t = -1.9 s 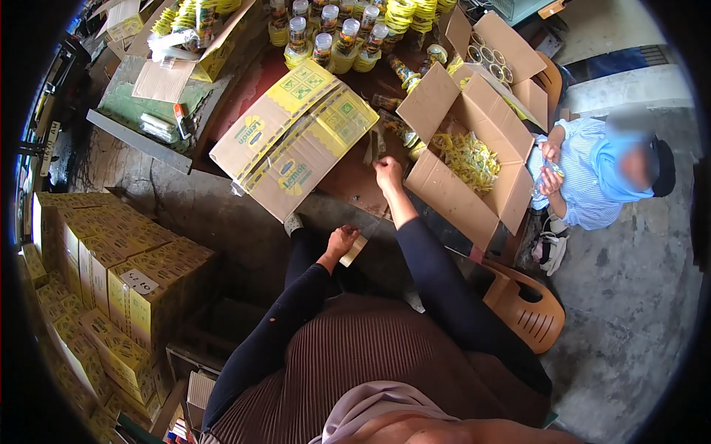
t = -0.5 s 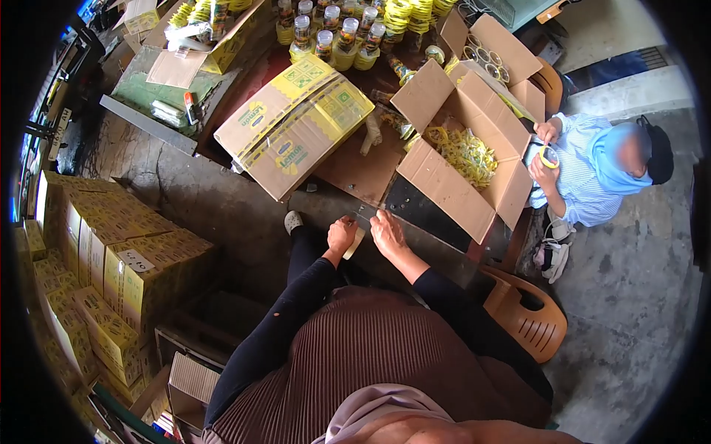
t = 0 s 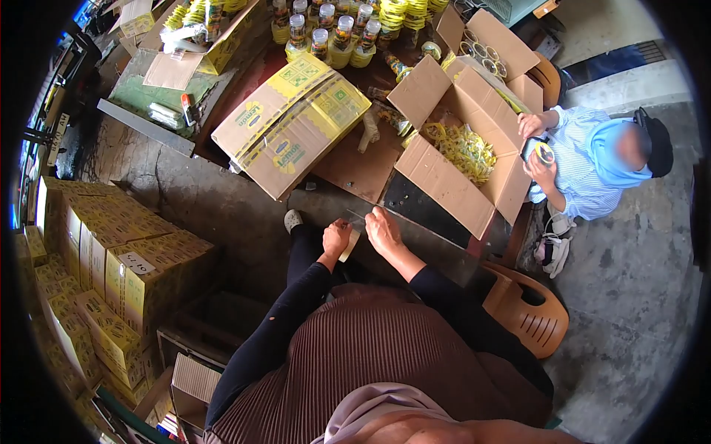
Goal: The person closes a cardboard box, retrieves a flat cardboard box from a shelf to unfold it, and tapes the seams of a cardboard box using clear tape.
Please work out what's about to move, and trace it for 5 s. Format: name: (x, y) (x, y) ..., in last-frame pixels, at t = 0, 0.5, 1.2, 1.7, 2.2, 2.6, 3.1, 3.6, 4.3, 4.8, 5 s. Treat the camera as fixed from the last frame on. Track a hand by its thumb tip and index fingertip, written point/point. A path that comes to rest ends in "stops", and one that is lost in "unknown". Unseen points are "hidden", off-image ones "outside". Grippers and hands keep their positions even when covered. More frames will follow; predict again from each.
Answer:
roll of clear packing tape: (349, 245) (350, 241) (351, 232) (341, 235) (341, 237) (339, 241) (294, 245) (235, 225) (209, 213) (213, 216) (213, 218)
small metal knife: (358, 214) (385, 202) (377, 183) (383, 172) (387, 180) hidden hidden hidden hidden hidden hidden
left hand: (351, 221)/(347, 220) (353, 218)/(349, 216) (361, 204)/(351, 206) (352, 206)/(340, 209) (355, 206)/(344, 209) (357, 211)/(345, 214) (307, 216)/(297, 214) (241, 194)/(239, 193) (220, 187)/(219, 185) (222, 197)/(219, 195) (221, 199)/(218, 198)
right hand: (370, 217)/(372, 217) (401, 209)/(404, 206) (386, 186)/(387, 187) (382, 188)/(395, 172) (372, 213)/(367, 208) (369, 205)/(370, 203) (331, 195)/(330, 196) (268, 166)/(270, 166) (254, 169)/(260, 164) (254, 185)/(256, 187) (253, 183)/(255, 185)

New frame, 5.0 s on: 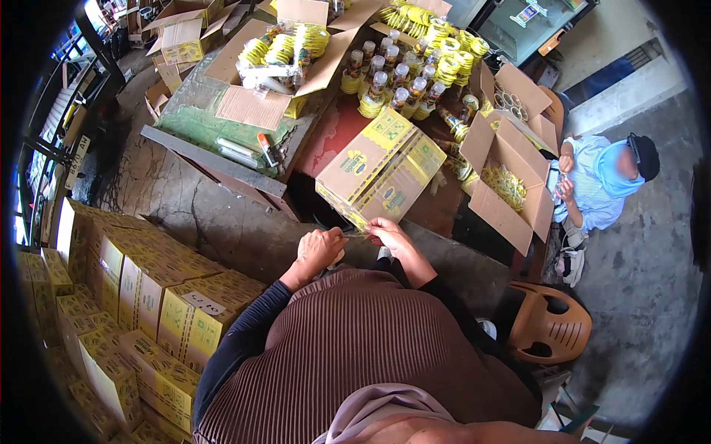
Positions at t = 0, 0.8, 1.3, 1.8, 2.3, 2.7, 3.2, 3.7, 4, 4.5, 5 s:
roll of clear packing tape: (336, 255) (329, 243) (330, 240) (332, 239) (336, 236) (338, 232) stops
small metal knife: hidden hidden hidden hidden hidden hidden hidden hidden (456, 219) (440, 206) (356, 218)
left hand: (346, 238)/(338, 237) (336, 221)/(330, 220) (335, 220)/(330, 219) (337, 218)/(332, 218) (341, 214)/(338, 213) (343, 211)/(340, 211) (348, 208)/(346, 209) (346, 209)/(344, 210) stops
right hand: (365, 223)/(365, 225) (355, 193)/(360, 193) (358, 195)/(361, 192) (360, 194)/(365, 191) (357, 212)/(349, 197) (358, 220)/(350, 198) (434, 206)/(437, 197) (455, 215)/(456, 208) (456, 217)/(459, 213) (443, 215)/(448, 213) (361, 225)/(360, 220)

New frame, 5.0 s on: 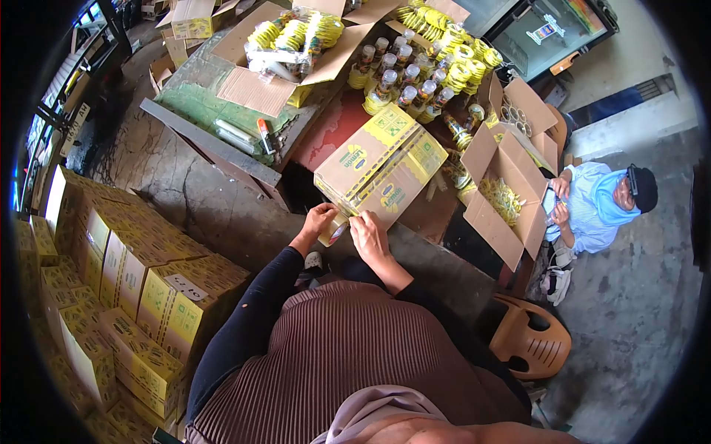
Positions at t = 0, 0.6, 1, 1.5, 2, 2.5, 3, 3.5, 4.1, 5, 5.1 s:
roll of clear packing tape: (334, 230) (329, 237) (319, 236) (306, 242) (299, 247) (291, 248) (293, 228) (344, 227) (420, 236) (455, 241) (450, 240)
small metal knife: (350, 215) (354, 226) (356, 232) (433, 210) (433, 189) stops
left hand: (336, 206)/(338, 207) (333, 215)/(332, 215) (323, 214)/(323, 214) (307, 220)/(305, 219) (299, 225)/(297, 225) (289, 225)/(288, 226) (290, 203)/(293, 205) (354, 204)/(351, 201) (426, 235)/(427, 215) (459, 236)/(456, 219) (453, 234)/(449, 219)
right hand: (354, 223)/(353, 218) (346, 212)/(349, 213) (369, 233)/(368, 235) (432, 214)/(433, 212) (349, 219)/(343, 201) (347, 226)/(344, 215) (356, 264)/(338, 234) (364, 215)/(369, 211) (439, 226)/(439, 225) (471, 233)/(472, 233) (471, 235)/(471, 235)

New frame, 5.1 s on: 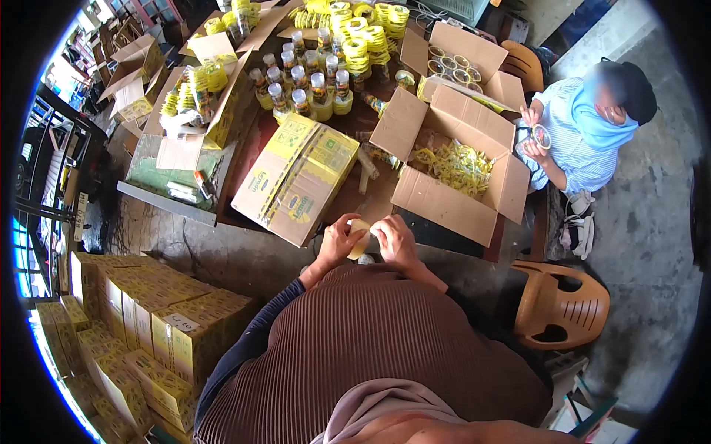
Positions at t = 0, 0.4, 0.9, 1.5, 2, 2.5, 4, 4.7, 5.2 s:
closed yellow-printed cardboard box: (295, 179) (295, 179) (295, 179) (295, 179) (295, 179) (295, 177) (105, 144) (145, 140) (145, 140)
roll of clear packing tape: (358, 239) (373, 248) (380, 223) (386, 208) (378, 208) stops
left hand: (363, 230)/(359, 213) (383, 238)/(378, 223) (389, 210)/(386, 202) (385, 202)/(384, 188) (339, 202)/(332, 187) (256, 225)/(270, 218) (89, 188)/(100, 182) (135, 177)/(137, 181) (165, 174)/(174, 179)
right hand: (379, 227)/(378, 227) (395, 231)/(398, 231) (400, 198)/(406, 199) (397, 193)/(413, 182) (378, 187)/(385, 173) (329, 138)/(343, 128) (101, 111)/(107, 93) (133, 132)/(137, 129) (293, 176)/(298, 182)

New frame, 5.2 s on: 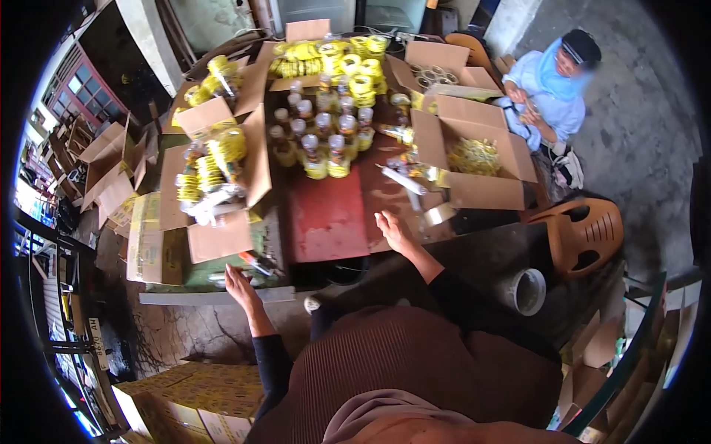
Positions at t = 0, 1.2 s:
left hand: (227, 263)/(238, 265) (419, 184)/(413, 165)
right hand: (376, 214)/(380, 219) (505, 163)/(505, 151)

